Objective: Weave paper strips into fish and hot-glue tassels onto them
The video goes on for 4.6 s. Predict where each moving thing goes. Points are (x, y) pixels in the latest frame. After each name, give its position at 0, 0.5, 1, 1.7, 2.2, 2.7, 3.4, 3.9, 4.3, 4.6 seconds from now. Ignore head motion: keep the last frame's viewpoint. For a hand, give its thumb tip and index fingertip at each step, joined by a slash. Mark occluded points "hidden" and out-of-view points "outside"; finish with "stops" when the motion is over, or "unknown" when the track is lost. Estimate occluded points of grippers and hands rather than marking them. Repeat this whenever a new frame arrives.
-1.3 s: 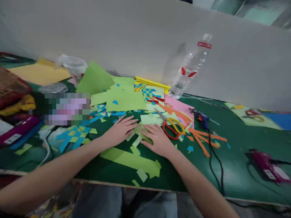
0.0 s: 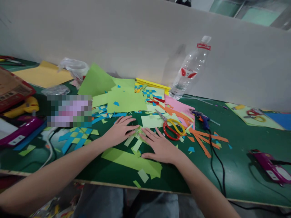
left hand: (135, 131)/(139, 127) (133, 129)/(138, 123) (129, 125)/(135, 122) (122, 121)/(128, 122) (124, 122)/(132, 120) (123, 122)/(131, 121) (125, 122)/(131, 122) (126, 124)/(132, 123) (130, 122)/(135, 119) (130, 121)/(135, 117)
right hand: (141, 158)/(139, 134) (141, 158)/(139, 135) (143, 149)/(142, 135) (145, 140)/(143, 138) (171, 108)/(169, 106) unknown

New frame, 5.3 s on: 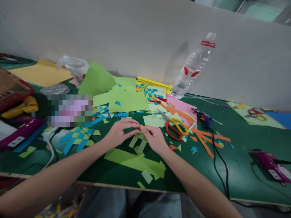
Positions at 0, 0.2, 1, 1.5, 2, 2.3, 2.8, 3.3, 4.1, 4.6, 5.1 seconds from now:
left hand: (140, 130)/(140, 129) (140, 131)/(140, 129) (139, 131)/(137, 131) (139, 131)/(137, 134) (139, 130)/(138, 131) (139, 131)/(137, 131) stops
right hand: (140, 127)/(145, 138) (139, 128)/(141, 138) (140, 133)/(135, 130) (139, 132)/(137, 132) stops

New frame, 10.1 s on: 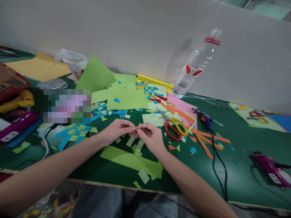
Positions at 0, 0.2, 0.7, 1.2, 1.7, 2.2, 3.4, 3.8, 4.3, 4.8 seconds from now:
left hand: (137, 130)/(135, 133) (137, 129)/(135, 133) (137, 129)/(134, 133) (135, 127)/(133, 129) (133, 129)/(132, 131) (131, 126)/(130, 129) (132, 127)/(133, 126) stops
right hand: (136, 130)/(137, 130) (135, 130)/(136, 130) (141, 127)/(140, 127) (158, 119)/(156, 123) (140, 136)/(141, 133) (135, 144)/(134, 135) (136, 138)/(136, 133) (136, 137)/(137, 132) (137, 139)/(134, 129) (136, 139)/(134, 129)

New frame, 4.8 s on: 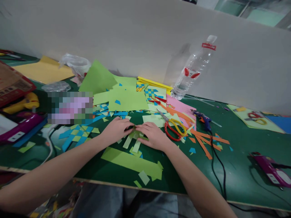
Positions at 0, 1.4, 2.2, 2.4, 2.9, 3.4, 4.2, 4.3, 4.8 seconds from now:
woven green paper strip piece: (135, 135) (134, 135) (134, 135) (134, 135) (135, 134) (135, 128) (138, 124) (138, 124) (135, 120)
left hand: (133, 128)/(133, 127) (132, 128)/(133, 127) (131, 127)/(133, 123) (133, 128)/(135, 122) (133, 131)/(134, 125) (133, 121)/(132, 117) (136, 124)/(134, 127) (136, 124)/(134, 127) (134, 119)/(131, 123)
right hand: (137, 140)/(135, 130) (136, 139)/(134, 130) (136, 139)/(135, 127) (136, 139)/(136, 125) (138, 133)/(139, 123) (143, 127)/(142, 121) (145, 122)/(145, 121) (145, 122)/(145, 121) (155, 117)/(153, 114)

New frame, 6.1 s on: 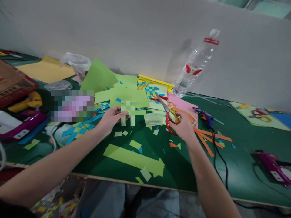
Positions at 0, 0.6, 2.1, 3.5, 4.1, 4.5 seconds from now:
red and yellow handled scissors: (170, 114) (160, 122) (162, 120) (158, 124) stops
right hand: (168, 121)/(173, 114) (158, 127)/(162, 120) (161, 126)/(163, 115) (158, 129)/(157, 123) (158, 131)/(156, 125) (158, 130)/(157, 125)

